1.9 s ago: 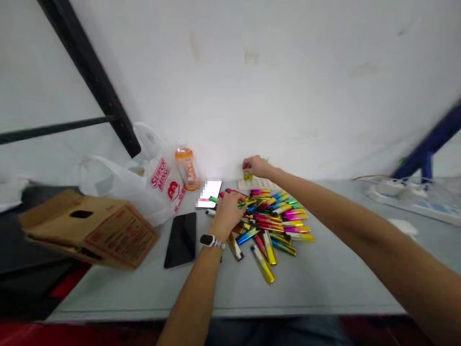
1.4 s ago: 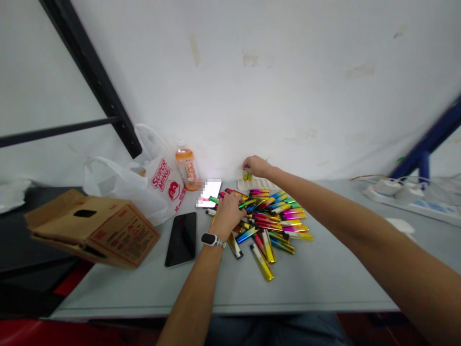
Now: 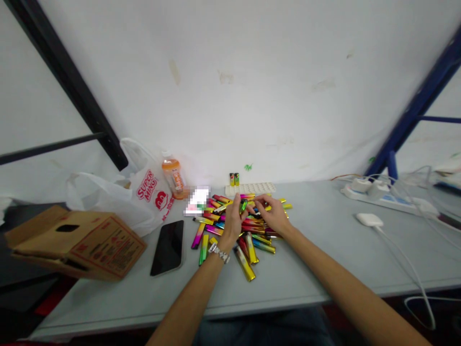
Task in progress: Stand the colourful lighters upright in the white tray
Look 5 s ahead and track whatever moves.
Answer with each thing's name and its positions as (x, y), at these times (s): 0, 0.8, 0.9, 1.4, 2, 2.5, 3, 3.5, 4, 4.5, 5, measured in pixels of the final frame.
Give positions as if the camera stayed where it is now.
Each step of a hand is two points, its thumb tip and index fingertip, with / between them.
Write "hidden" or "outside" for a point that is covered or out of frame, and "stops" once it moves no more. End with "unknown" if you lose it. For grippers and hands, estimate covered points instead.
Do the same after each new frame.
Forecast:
green and gold lighter: (243, 206) (242, 207) (243, 207) (247, 206) (245, 182) (245, 179) stops
blue and gold lighter: hidden hidden hidden hidden hidden hidden hidden (232, 202) (240, 202) (243, 207) (241, 207)
left hand: (240, 194)/(251, 213) (237, 192)/(246, 213) (239, 193)/(246, 214) (240, 194)/(245, 213) (229, 195)/(235, 198) (234, 204)/(234, 206) (232, 214)/(231, 209) (241, 201)/(238, 203) (246, 197)/(248, 202) (249, 203)/(248, 214) (250, 200)/(248, 214)
right hand: (256, 203)/(253, 204) (256, 204)/(254, 205) (256, 204)/(254, 205) (254, 203)/(251, 203) (247, 181)/(247, 177) (246, 178)/(243, 176) (247, 178)/(243, 174) (249, 184)/(248, 177) (263, 193)/(260, 195) (256, 199)/(255, 206) (255, 200)/(254, 207)

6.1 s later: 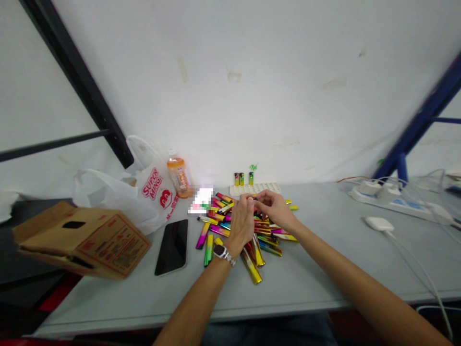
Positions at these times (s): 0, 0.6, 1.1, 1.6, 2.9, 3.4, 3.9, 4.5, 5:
blue and gold lighter: (253, 200) (248, 179) stops
left hand: (249, 200)/(254, 199) (233, 195)/(241, 201) (231, 195)/(241, 203) (232, 195)/(243, 203) (230, 193)/(243, 202) (234, 193)/(246, 203) stops
right hand: (251, 203)/(257, 204) (251, 176)/(248, 175) (247, 175)/(243, 175) (249, 180)/(244, 172) (268, 186)/(263, 190) (271, 192)/(269, 210) (267, 192)/(262, 207) (261, 198)/(265, 212) (261, 197)/(257, 197)

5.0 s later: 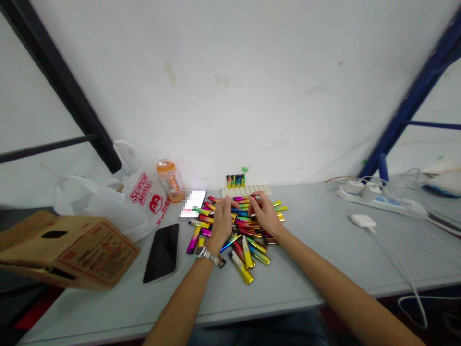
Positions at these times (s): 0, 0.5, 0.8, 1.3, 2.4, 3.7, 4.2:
red and gold lighter: (257, 198) (246, 182) (244, 182) (246, 182) stops
right hand: (250, 199)/(247, 199) (250, 178)/(249, 176) (248, 180)/(246, 179) (249, 177)/(246, 177) (256, 203)/(254, 199) (256, 193)/(252, 209) (242, 204)/(248, 209)

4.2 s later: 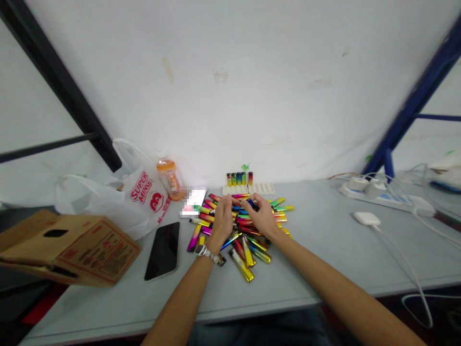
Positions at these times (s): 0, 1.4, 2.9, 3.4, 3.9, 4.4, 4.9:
blue and gold lighter: (254, 205) (254, 178) stops
blue and gold lighter: hidden hidden (258, 203) (252, 188) (255, 194) (258, 201) (258, 199)
right hand: (243, 202)/(249, 207) (256, 174)/(256, 175) (262, 205)/(256, 202) (248, 194)/(250, 194) (249, 192)/(247, 194) (251, 199)/(252, 208) (251, 197)/(254, 209)

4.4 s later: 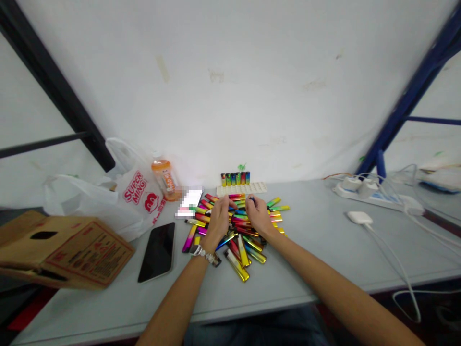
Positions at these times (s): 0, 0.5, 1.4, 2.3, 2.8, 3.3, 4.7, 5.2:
blue and gold lighter: (254, 201) (253, 199) (253, 190) (252, 178) stops
left hand: (226, 196)/(236, 209) (226, 196)/(236, 209) (229, 197)/(239, 211) (230, 198)/(239, 212) (230, 197)/(239, 212) (240, 204)/(244, 213) (236, 200)/(238, 213) (237, 201)/(239, 214)
right hand: (246, 199)/(247, 208) (246, 197)/(249, 209) (246, 190)/(250, 195) (254, 174)/(253, 173) (252, 174)/(251, 172) (251, 183)/(251, 174) (249, 195)/(248, 208) unknown

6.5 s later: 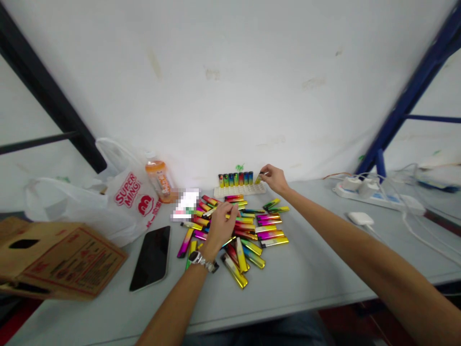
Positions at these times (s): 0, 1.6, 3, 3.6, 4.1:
pink-red and gold lighter: hidden (214, 208) hidden (229, 211) (229, 210)
left hand: (237, 205)/(238, 218) (219, 200)/(225, 208) unknown
right hand: (260, 176)/(261, 174) (238, 199)/(236, 196) (247, 201)/(248, 211) (244, 206)/(248, 217) (244, 206)/(246, 216)

